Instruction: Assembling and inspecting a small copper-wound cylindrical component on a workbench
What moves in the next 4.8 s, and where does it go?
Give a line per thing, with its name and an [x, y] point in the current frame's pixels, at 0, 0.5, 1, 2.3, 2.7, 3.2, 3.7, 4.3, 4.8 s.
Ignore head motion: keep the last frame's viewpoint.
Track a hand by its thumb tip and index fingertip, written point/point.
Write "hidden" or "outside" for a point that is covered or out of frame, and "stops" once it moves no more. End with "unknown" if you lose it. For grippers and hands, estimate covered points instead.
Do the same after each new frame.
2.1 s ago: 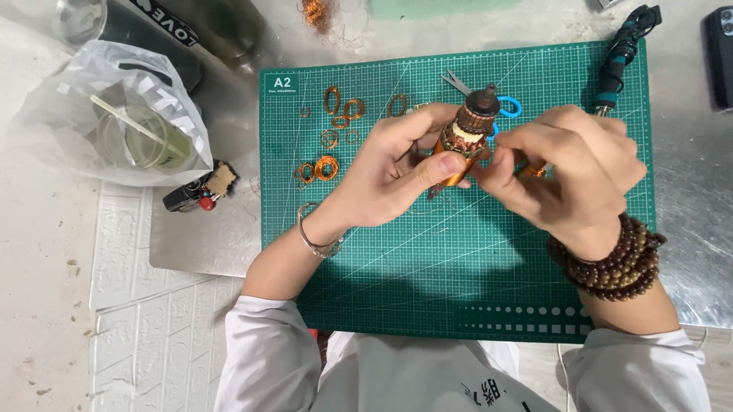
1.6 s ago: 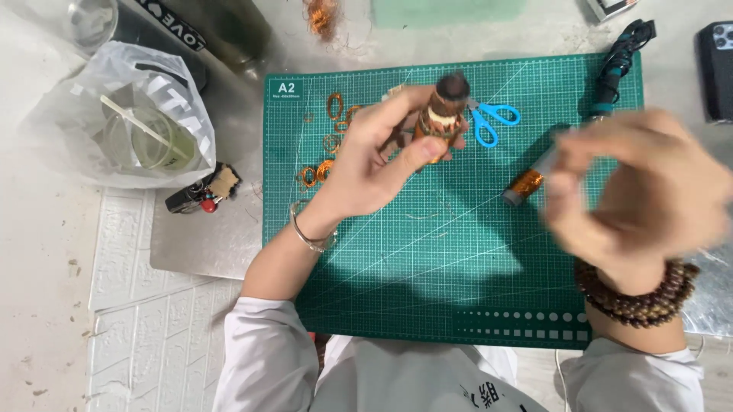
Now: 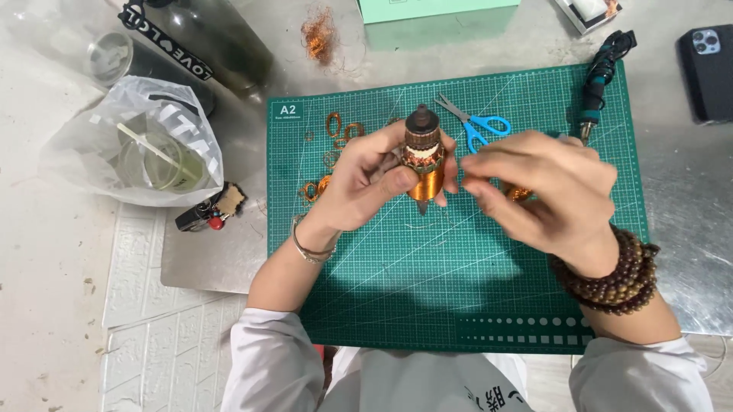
copper-wound motor armature: [424, 164] [438, 170] [440, 181] [416, 171] [419, 159] [426, 140] [428, 137] [434, 138] [437, 155]
left hand: [416, 176]/[449, 143] [445, 200]/[457, 148] [446, 210]/[460, 155] [414, 193]/[441, 150] [416, 178]/[441, 138] [424, 161]/[437, 108] [424, 153]/[439, 104] [423, 150]/[441, 102] [429, 149]/[462, 122]
right hand: [464, 184]/[469, 165] [466, 166]/[480, 156] [457, 161]/[479, 160] [458, 181]/[460, 166] [468, 168]/[459, 160] [470, 154]/[459, 152] [470, 156]/[457, 151] [478, 159]/[471, 154] [461, 150]/[457, 158]

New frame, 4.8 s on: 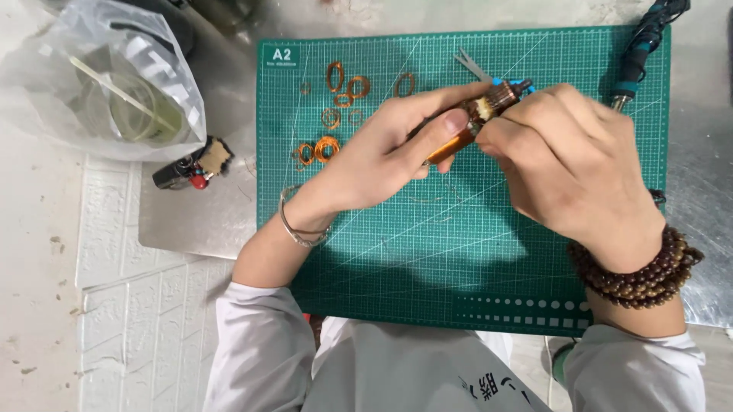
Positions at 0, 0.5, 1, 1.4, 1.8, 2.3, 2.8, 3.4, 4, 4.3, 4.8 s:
copper-wound motor armature: [467, 126] [458, 141] [476, 144] [475, 136] [490, 170] [477, 215] [452, 213] [476, 235] [479, 223] [482, 226] [489, 177]
left hand: [462, 119]/[501, 87] [482, 167]/[488, 110] [496, 172]/[513, 116] [498, 162]/[519, 91] [484, 170]/[518, 126] [475, 225]/[484, 203] [436, 251]/[451, 188] [471, 223]/[477, 222] [467, 232]/[482, 208] [486, 243]/[516, 206] [492, 220]/[516, 141]
right hand: [497, 122]/[490, 132] [487, 135]/[483, 135] [513, 167]/[525, 102] [554, 145]/[564, 108] [504, 201]/[528, 150] [491, 260]/[527, 208] [472, 259]/[498, 212] [509, 240]/[513, 201] [487, 201]/[483, 153] [505, 232]/[488, 163] [486, 197]/[509, 186]

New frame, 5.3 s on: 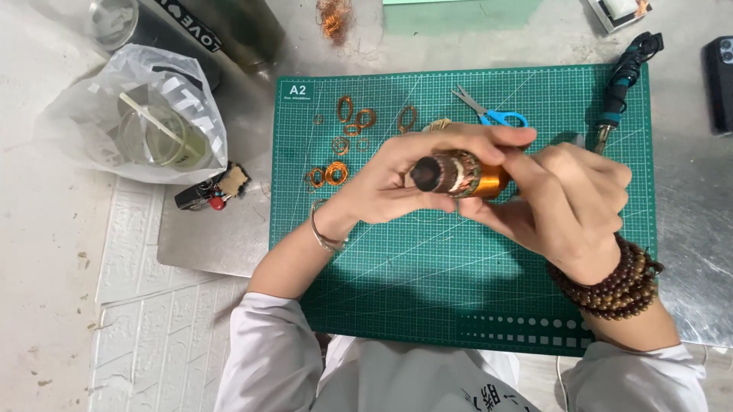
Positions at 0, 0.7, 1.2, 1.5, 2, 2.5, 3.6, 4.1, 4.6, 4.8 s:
copper-wound motor armature: [467, 176] [458, 188] [466, 145] [484, 165] [456, 122] [437, 125] [468, 196] [469, 202] [478, 211] [479, 199]
left hand: [462, 202]/[500, 161] [443, 212]/[488, 171] [487, 168]/[477, 120] [487, 177]/[484, 132] [450, 126]/[474, 88] [416, 136]/[468, 106] [428, 194]/[457, 179] [415, 199]/[460, 188] [471, 233]/[484, 201] [468, 224]/[483, 182]
right hand: [456, 207]/[506, 157] [446, 223]/[501, 187] [498, 148]/[508, 142] [572, 172]/[533, 122] [492, 157]/[491, 124] [454, 186]/[456, 196] [539, 177]/[525, 147] [531, 176]/[513, 140] [511, 167]/[480, 136] [482, 151]/[448, 142]

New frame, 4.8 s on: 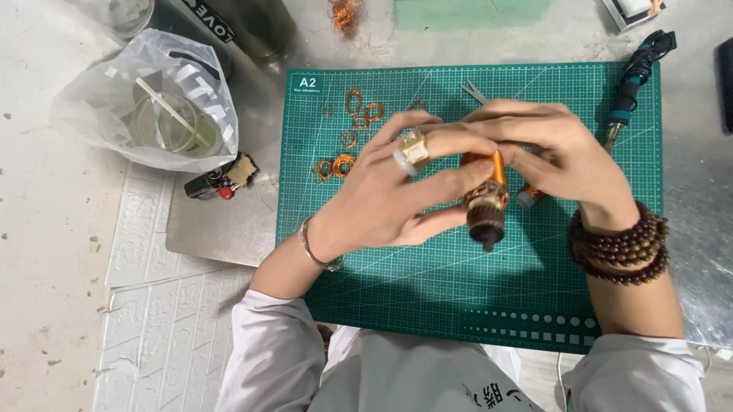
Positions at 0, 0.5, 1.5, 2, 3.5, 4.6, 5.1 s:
copper-wound motor armature: [484, 191] [488, 177] [486, 174] [473, 156] [471, 140] [461, 163] [467, 171]
left hand: [473, 214]/[489, 173] [484, 192]/[485, 154] [476, 195]/[480, 146] [487, 189]/[474, 129] [482, 170]/[466, 115] [458, 178]/[458, 152] [462, 185]/[463, 161]
right hand: [488, 144]/[455, 134] [484, 136]/[454, 136] [486, 147]/[472, 121] [507, 191]/[508, 178] [532, 117]/[531, 109] [466, 169]/[460, 158] [461, 179]/[454, 169]

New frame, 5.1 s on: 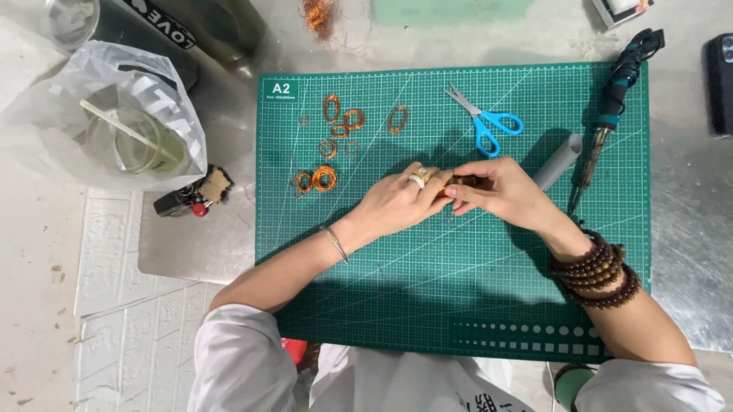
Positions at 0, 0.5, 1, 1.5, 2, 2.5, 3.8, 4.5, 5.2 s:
copper-wound motor armature: [454, 183] [453, 180] [449, 178] [456, 183] [452, 178] [445, 186] [462, 225] [460, 227] [456, 222]
left hand: [448, 198]/[448, 173] [450, 193]/[452, 167] [447, 191]/[449, 166] [450, 198]/[453, 173] [451, 192]/[458, 162] [447, 200]/[448, 176] [459, 236]/[454, 208] [458, 237]/[455, 210] [453, 223]/[461, 219]
right hand: [447, 193]/[440, 181] [450, 191]/[443, 170] [453, 190]/[445, 162] [448, 192]/[448, 170] [450, 191]/[451, 164] [481, 172]/[472, 159] [471, 223]/[461, 200] [469, 222]/[465, 217] [500, 207]/[483, 174]

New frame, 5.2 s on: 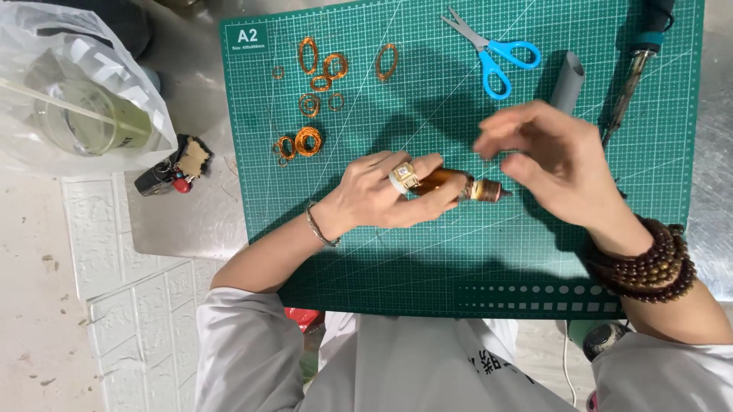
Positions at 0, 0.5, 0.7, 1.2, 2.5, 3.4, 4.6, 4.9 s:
copper-wound motor armature: [455, 185] [459, 178] [456, 177] [461, 180] [451, 182] [407, 129] [422, 130] [430, 139]
left hand: [451, 187]/[459, 182] [458, 192]/[471, 187] [457, 193]/[471, 193] [463, 205]/[468, 204] [433, 173]/[474, 187] [390, 115]/[434, 127] [406, 124]/[438, 118] [416, 134]/[439, 129]
right hand: [504, 167]/[485, 127] [458, 197]/[451, 170] [459, 194]/[454, 162] [456, 198]/[457, 164] [449, 227]/[452, 162] [449, 183]/[442, 175] [447, 169]/[452, 155] [444, 167]/[451, 145]

